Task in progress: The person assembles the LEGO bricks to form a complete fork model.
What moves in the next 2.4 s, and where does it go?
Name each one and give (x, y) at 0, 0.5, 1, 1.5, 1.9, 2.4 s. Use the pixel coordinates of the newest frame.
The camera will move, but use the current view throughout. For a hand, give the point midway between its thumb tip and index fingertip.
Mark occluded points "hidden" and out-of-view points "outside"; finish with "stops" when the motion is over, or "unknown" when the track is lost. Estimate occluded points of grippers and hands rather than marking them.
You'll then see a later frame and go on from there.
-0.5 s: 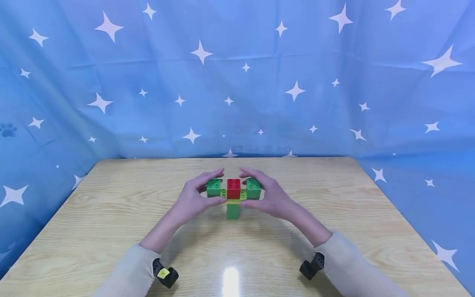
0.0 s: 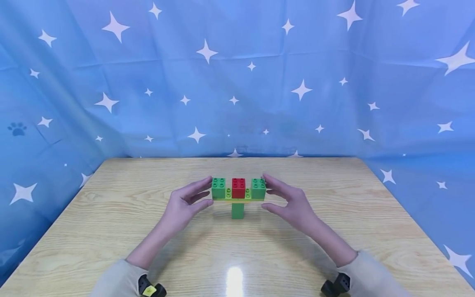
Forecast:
green, red and yellow LEGO fork model: (238, 197) (238, 197) (239, 194) (241, 186) (240, 183) (242, 190)
left hand: (218, 191) (220, 191) (222, 184) (225, 173) (226, 172) (228, 178)
right hand: (269, 191) (268, 192) (269, 188) (269, 178) (268, 175) (268, 181)

